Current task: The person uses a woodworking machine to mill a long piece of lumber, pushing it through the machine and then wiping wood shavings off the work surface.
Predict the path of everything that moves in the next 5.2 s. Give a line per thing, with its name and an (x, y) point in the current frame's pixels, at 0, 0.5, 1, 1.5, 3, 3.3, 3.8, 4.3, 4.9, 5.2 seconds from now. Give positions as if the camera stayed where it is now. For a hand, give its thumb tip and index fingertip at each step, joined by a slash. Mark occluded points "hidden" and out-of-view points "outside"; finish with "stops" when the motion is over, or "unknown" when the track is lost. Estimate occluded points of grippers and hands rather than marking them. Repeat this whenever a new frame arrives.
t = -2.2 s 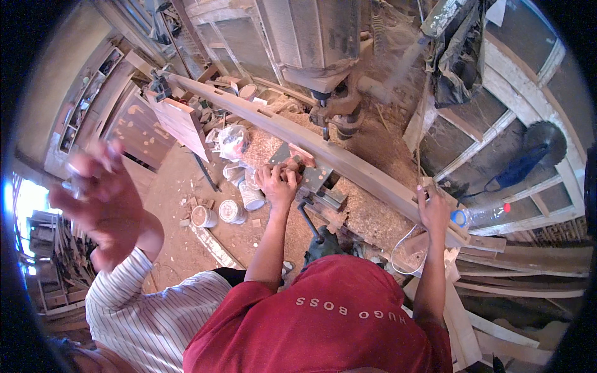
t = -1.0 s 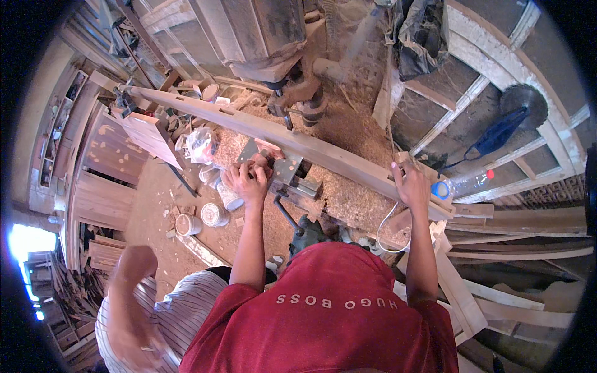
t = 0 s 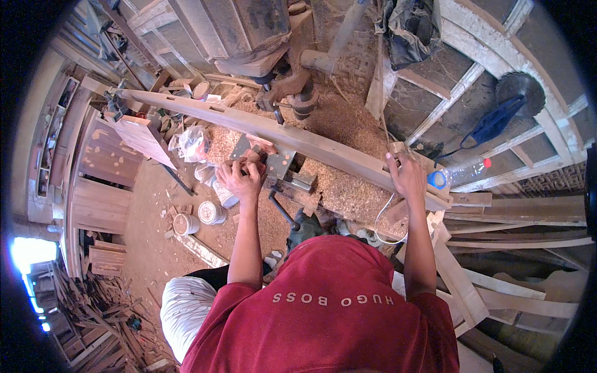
electric plug on a dusty cord: (396, 161) (395, 161) (395, 161) (394, 160) hidden hidden hidden hidden (412, 154) (418, 159)
left hand: (248, 163)/(243, 160) (247, 163)/(243, 161) (248, 162)/(242, 160) (200, 69)/(198, 55) (235, 139)/(227, 138) (232, 139)/(224, 139) (235, 139)/(228, 141) (238, 144)/(228, 147) (243, 148)/(233, 147) (247, 149)/(237, 149)
right hand: (389, 156)/(398, 161) (389, 156)/(398, 161) (388, 156)/(397, 160) (388, 156)/(396, 160) (383, 155)/(389, 162) (383, 155)/(390, 162) (383, 156)/(389, 163) (387, 153)/(389, 160) (423, 147)/(411, 148) (430, 154)/(420, 154)

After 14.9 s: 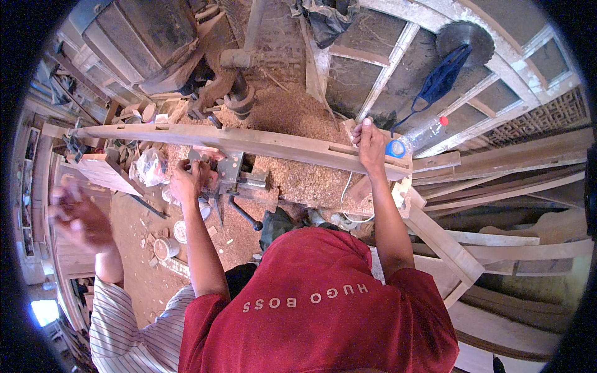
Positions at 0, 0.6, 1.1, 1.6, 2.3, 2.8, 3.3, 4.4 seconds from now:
right hand: (366, 120)/(357, 132) (366, 120)/(357, 132) (365, 121)/(356, 134) (363, 121)/(355, 133) (359, 121)/(355, 133) (355, 121)/(351, 131) stops

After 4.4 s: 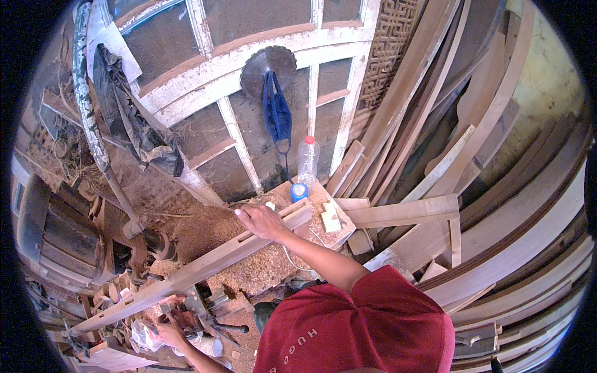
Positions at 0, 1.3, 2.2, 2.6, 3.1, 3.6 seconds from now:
left hand: (167, 312)/(160, 323) (170, 312)/(166, 317) (170, 311)/(166, 316) (190, 304)/(180, 300) (207, 299)/(187, 298) (206, 299)/(192, 300)

